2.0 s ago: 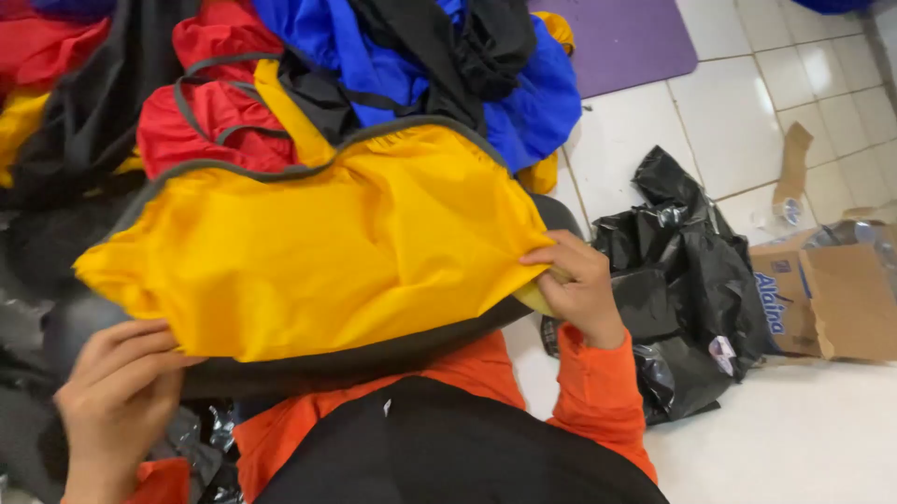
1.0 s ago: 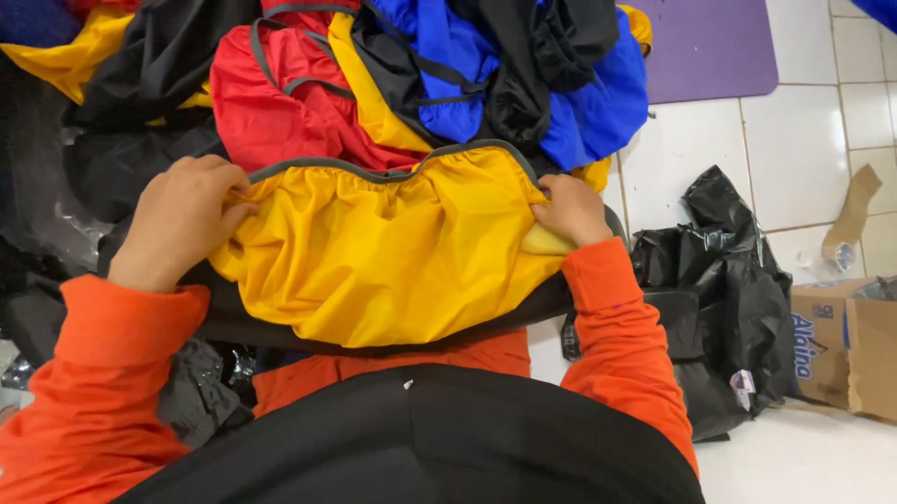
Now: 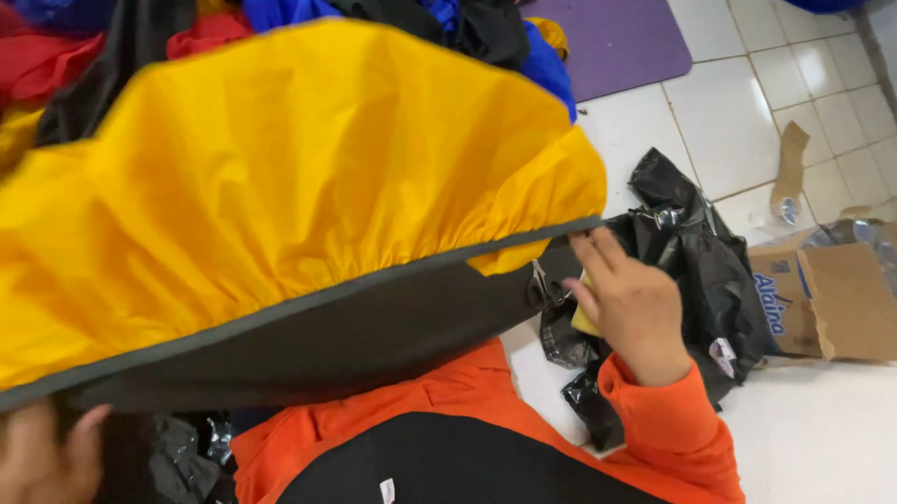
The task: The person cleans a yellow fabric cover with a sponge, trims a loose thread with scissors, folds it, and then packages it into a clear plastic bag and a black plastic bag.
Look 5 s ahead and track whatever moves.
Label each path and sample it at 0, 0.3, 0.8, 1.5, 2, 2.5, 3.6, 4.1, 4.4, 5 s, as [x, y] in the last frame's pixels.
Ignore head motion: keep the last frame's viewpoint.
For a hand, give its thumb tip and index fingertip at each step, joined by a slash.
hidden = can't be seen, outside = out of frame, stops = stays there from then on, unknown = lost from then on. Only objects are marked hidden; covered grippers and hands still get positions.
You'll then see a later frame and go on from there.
yellow fabric cover with gray trim: [308, 189] [292, 273] [302, 264] [336, 236] [314, 244] [319, 240] [297, 267] [295, 276] [284, 274] [285, 284]
yellow sponge: [587, 308] [539, 350] [464, 318] [539, 248] [541, 277] [564, 264] [401, 333] [442, 349] [381, 280] [364, 292]
left hand: [108, 409]/[46, 383] [195, 439]/[152, 482] [301, 329]/[306, 299] [147, 306]/[182, 287] [281, 338]/[297, 314] [249, 309]/[257, 319] [339, 296]/[340, 303] [376, 311]/[361, 280] [376, 324]/[341, 265] [373, 333]/[310, 268]
right hand: [571, 278]/[574, 238] [510, 330]/[520, 312] [442, 296]/[440, 279] [556, 220]/[557, 210] [546, 238]/[547, 223] [574, 230]/[576, 217] [386, 313]/[399, 296] [441, 366]/[452, 347] [372, 300]/[386, 245] [360, 310]/[376, 282]

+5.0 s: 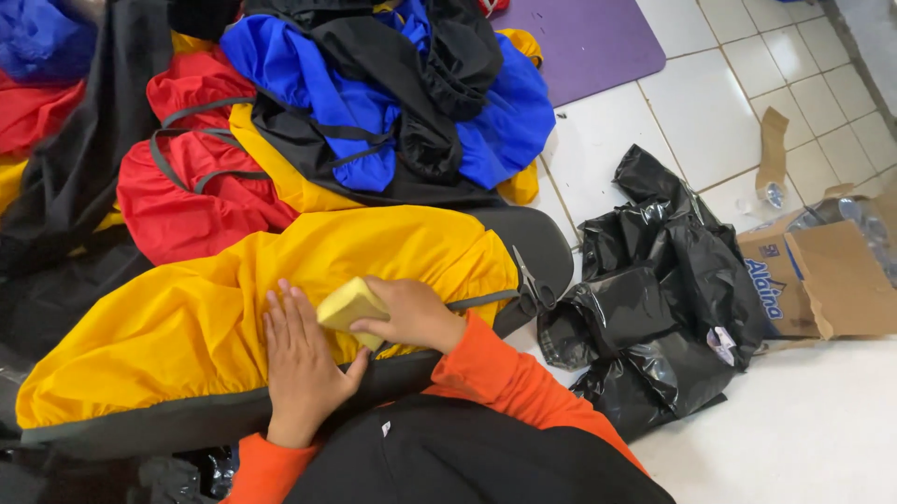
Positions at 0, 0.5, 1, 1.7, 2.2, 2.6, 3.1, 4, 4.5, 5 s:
yellow sponge: [353, 309] [359, 300] [351, 287] [376, 294] [363, 310] [407, 219] [341, 302] [389, 295] [426, 262] [484, 220]
left hand: [366, 349]/[297, 290] [365, 345]/[296, 291] [367, 344]/[299, 289] [367, 344]/[306, 289] [367, 344]/[307, 288] [365, 346]/[305, 290] [365, 345]/[309, 292] [363, 350]/[337, 289] [402, 348]/[417, 309] [421, 346]/[421, 323]
right hand: [351, 328]/[365, 299] [355, 322]/[360, 277] [345, 304]/[360, 270] [376, 306]/[392, 284] [358, 327]/[377, 299] [398, 239]/[422, 224] [332, 316]/[350, 293] [387, 306]/[400, 280] [416, 274]/[442, 255] [475, 226]/[505, 226]

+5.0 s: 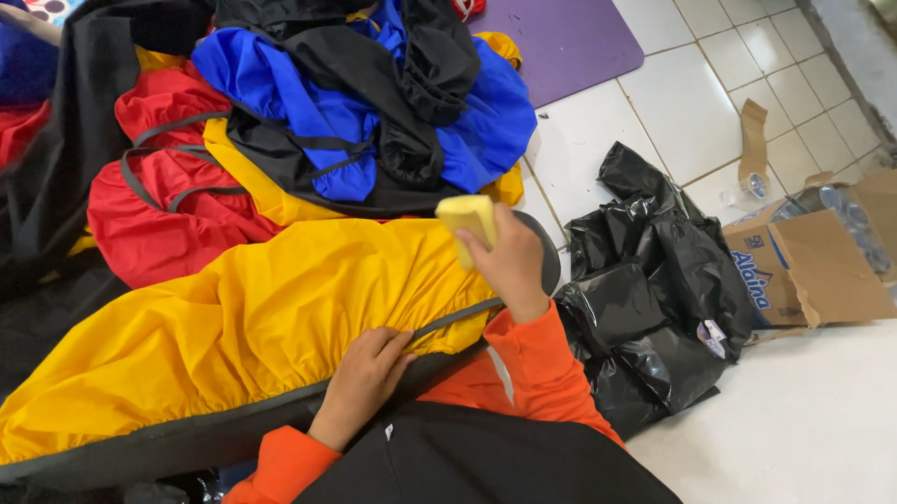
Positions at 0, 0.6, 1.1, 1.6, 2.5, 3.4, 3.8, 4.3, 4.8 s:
yellow sponge: [468, 224] [470, 239] [480, 231] [521, 229] [376, 276] [353, 263] [333, 308] [281, 309] [253, 302]
left hand: [411, 354]/[410, 330] [401, 349]/[407, 348] [419, 367]/[410, 371] [421, 371]/[408, 373] [381, 373]/[374, 367] [378, 378]/[371, 374] [329, 393]/[311, 381] [316, 391]/[312, 384] [309, 389]/[304, 387]
right hand: [460, 231]/[490, 229] [460, 247]/[493, 243] [474, 237]/[501, 229] [508, 231]/[565, 190] [374, 286]/[392, 265] [357, 273]/[372, 252] [332, 324]/[345, 292] [283, 323]/[293, 293] [249, 312]/[278, 293]

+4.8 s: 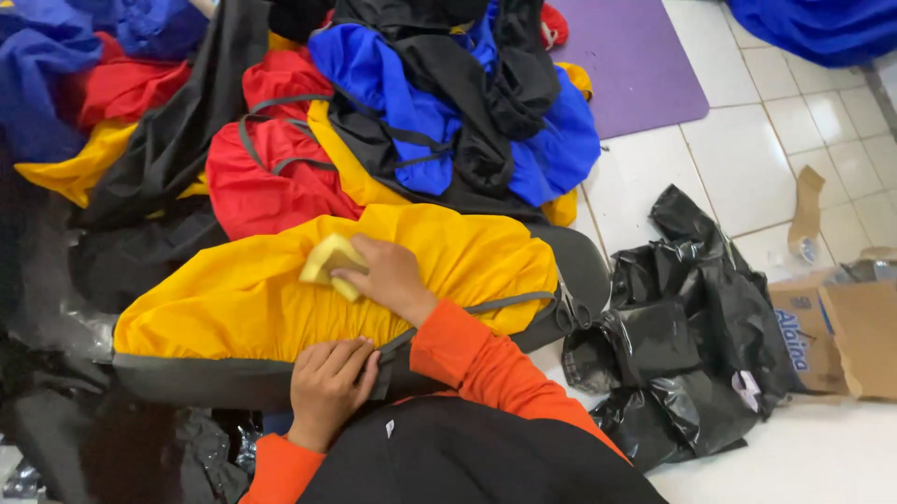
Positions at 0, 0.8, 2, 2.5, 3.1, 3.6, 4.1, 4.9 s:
yellow fabric cover with gray trim: [336, 287] [340, 278] [344, 282] [330, 293] [335, 294] [329, 303] stops
yellow sponge: [334, 263] [263, 308] [269, 235] [395, 232] [435, 235] [460, 234] [471, 239] [481, 266]
left hand: [376, 350]/[372, 347] [305, 341]/[235, 332] [309, 343]/[225, 334] [388, 317]/[343, 268] [384, 338]/[343, 273] [424, 338]/[404, 286] [425, 338]/[433, 306] [456, 340]/[456, 336]
right hand: [330, 271]/[355, 260] [268, 322]/[282, 286] [263, 242]/[296, 232] [392, 241]/[416, 228] [429, 247]/[458, 242] [454, 244]/[477, 222] [466, 249]/[490, 240] [479, 276]/[498, 262]

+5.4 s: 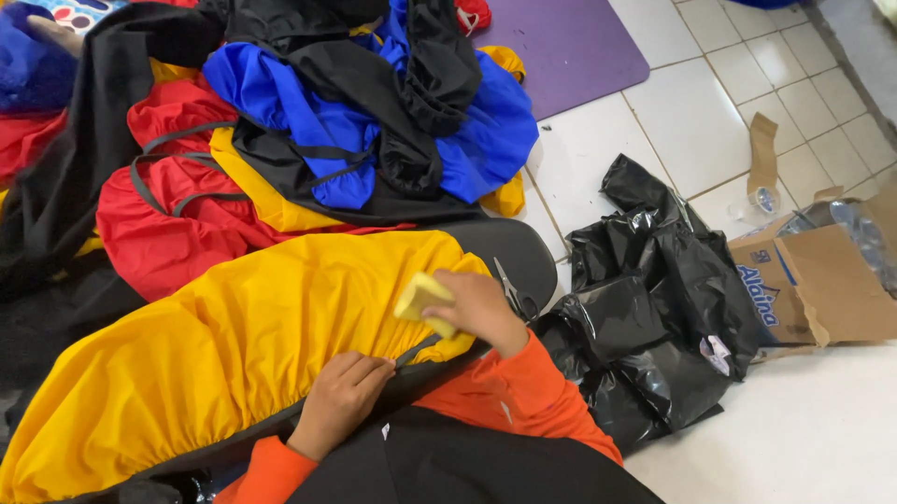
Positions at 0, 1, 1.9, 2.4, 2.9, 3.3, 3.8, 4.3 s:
yellow sponge: [426, 302] [423, 306] [430, 239] [406, 243] [378, 274] [389, 271] [426, 241] [465, 249]
left hand: [393, 370]/[392, 368] [432, 365]/[435, 334] [428, 358]/[432, 350] stops
right hand: [423, 313]/[439, 298] [419, 318]/[440, 298] [427, 250]/[453, 254] [404, 255]/[429, 250] [377, 283]/[401, 273] [382, 284]/[406, 263] [423, 254]/[448, 248] [460, 259]/[485, 254]

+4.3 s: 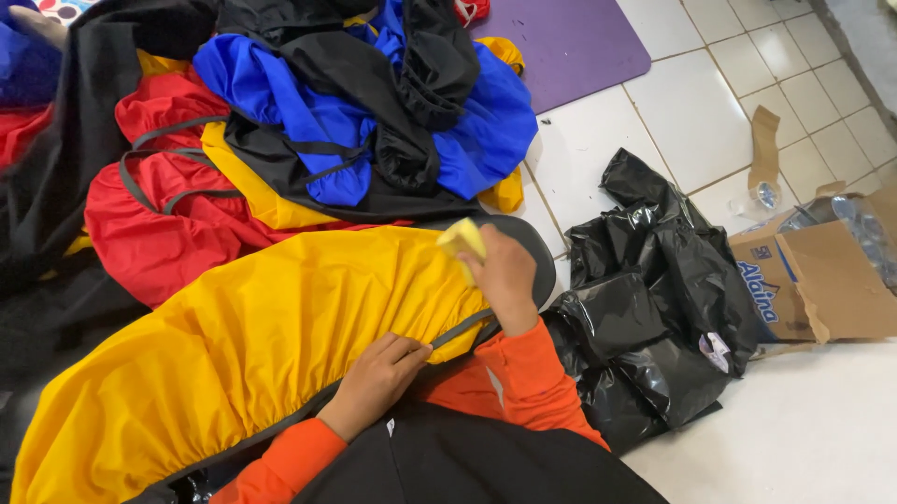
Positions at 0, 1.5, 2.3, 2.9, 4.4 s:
yellow fabric cover with gray trim: [252, 353] [224, 358] [222, 358] [232, 361] [248, 353]
yellow sponge: [462, 244] [351, 318] [394, 322] [388, 317] [401, 252]
left hand: [425, 359]/[428, 351] [417, 408]/[392, 383] [309, 398]/[288, 383] [374, 365]/[386, 352] [407, 376]/[407, 353]
right hand: [458, 254]/[483, 249] [334, 341]/[349, 305] [383, 333]/[387, 312] [389, 336]/[394, 302] [391, 263]/[414, 243]

